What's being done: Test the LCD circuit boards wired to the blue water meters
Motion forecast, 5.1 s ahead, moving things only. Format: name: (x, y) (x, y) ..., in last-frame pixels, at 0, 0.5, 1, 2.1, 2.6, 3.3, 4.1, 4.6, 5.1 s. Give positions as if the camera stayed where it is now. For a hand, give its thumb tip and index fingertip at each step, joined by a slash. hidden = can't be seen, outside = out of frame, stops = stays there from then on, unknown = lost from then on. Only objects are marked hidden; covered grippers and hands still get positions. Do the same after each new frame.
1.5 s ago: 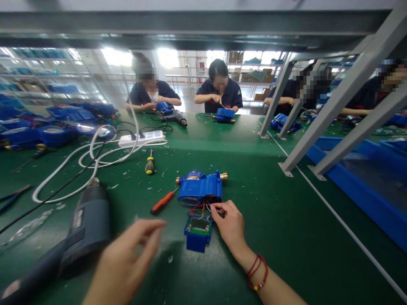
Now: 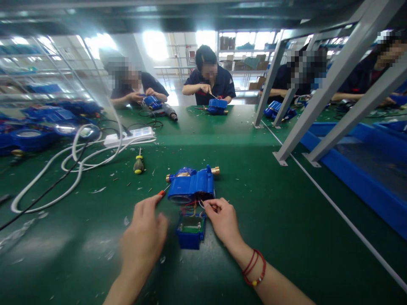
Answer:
left hand: (165, 212)/(164, 203) (196, 200)/(197, 199) (189, 202)/(187, 203) (201, 216)/(202, 223) (201, 216)/(202, 221) (203, 216)/(207, 217) (206, 215)/(206, 218) (202, 216)/(202, 220) (199, 216)/(199, 219)
right hand: (207, 204)/(204, 205) (208, 202)/(204, 204) (207, 203)/(204, 205) (204, 220)/(203, 223) (208, 216)/(207, 218) (210, 211)/(209, 214) (210, 213)/(209, 218) (212, 211)/(211, 214) (215, 211)/(213, 214)

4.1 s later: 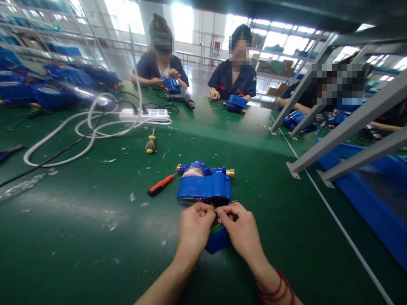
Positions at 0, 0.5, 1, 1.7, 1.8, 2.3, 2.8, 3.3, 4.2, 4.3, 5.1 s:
left hand: (215, 210)/(213, 212) (210, 210)/(209, 214) (207, 209)/(205, 212) (210, 207)/(209, 212) (210, 206)/(208, 212) (210, 207)/(209, 213) (212, 208)/(212, 213) (212, 207)/(212, 213) (210, 204)/(211, 210) stops
right hand: (220, 209)/(217, 213) (222, 207)/(219, 210) (225, 207)/(222, 211) (215, 209)/(211, 204) (214, 207)/(211, 204) (215, 206)/(209, 203) (213, 205)/(210, 205) (215, 205)/(210, 204) (214, 202)/(209, 201) (214, 202)/(209, 201) (211, 202)/(208, 200)

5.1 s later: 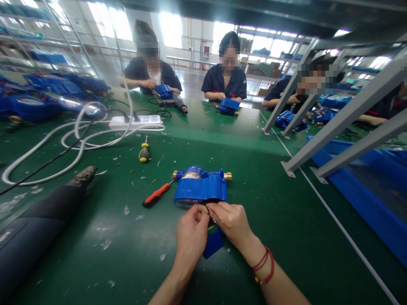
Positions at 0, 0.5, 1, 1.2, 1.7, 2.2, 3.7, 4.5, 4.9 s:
left hand: (207, 212)/(208, 217) (206, 209)/(207, 216) (207, 210)/(208, 217) (206, 210)/(207, 216) (205, 212)/(206, 217) (208, 221)/(208, 214) (206, 214)/(209, 215) (210, 213)/(208, 218) (211, 213)/(209, 214)
right hand: (210, 209)/(207, 207) (213, 208)/(210, 207) (227, 213)/(224, 209) (215, 212)/(213, 209) (218, 214)/(215, 216) (221, 223)/(218, 229) (222, 224)/(219, 228) (224, 221)/(221, 225) (225, 222)/(222, 225)

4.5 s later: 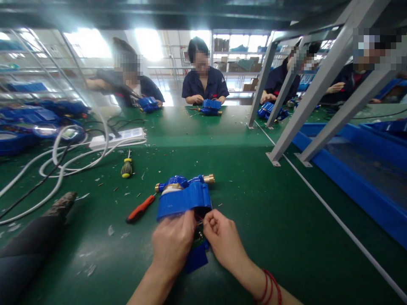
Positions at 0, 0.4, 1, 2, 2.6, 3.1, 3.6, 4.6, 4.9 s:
left hand: (191, 218)/(190, 224) (191, 219)/(190, 219) (155, 235)/(153, 243) (191, 223)/(193, 216) (189, 222)/(195, 216) (191, 220)/(195, 214) (189, 221)/(192, 218) (183, 237)/(194, 230) (175, 240)/(178, 236)
right hand: (207, 224)/(204, 228) (208, 225)/(205, 228) (204, 222)/(202, 222) (204, 221)/(198, 222) (204, 221)/(199, 228) (204, 221)/(199, 227) (204, 222)/(198, 227) (203, 221)/(201, 224) (210, 222)/(207, 219)

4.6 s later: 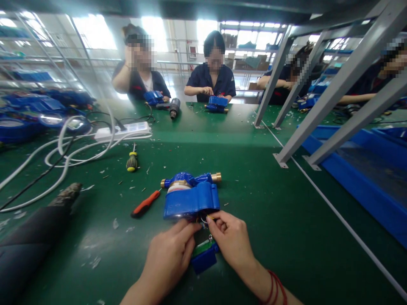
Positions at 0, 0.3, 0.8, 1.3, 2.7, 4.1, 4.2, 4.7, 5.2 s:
blue water meter: (192, 195) (192, 195) (192, 195) (192, 195) (192, 195) (198, 191) (198, 191) (178, 216) (172, 234)
LCD circuit board in blue holder: (204, 253) (200, 247) (206, 250) (206, 245) (208, 243) (207, 243) (207, 240) (221, 224) (157, 248)
left hand: (189, 235)/(200, 229) (182, 238)/(184, 234) (197, 264)/(194, 248) (189, 246)/(188, 235) (181, 238)/(185, 230) (197, 182)/(195, 172) (198, 177)/(196, 173) (181, 191)/(180, 205) (141, 223)/(151, 222)
right hand: (211, 220)/(208, 223) (218, 222)/(214, 218) (220, 247)/(226, 225) (222, 243)/(226, 225) (223, 243)/(224, 225) (220, 237)/(224, 216) (218, 235)/(223, 213) (235, 205)/(226, 196) (210, 206)/(201, 199)

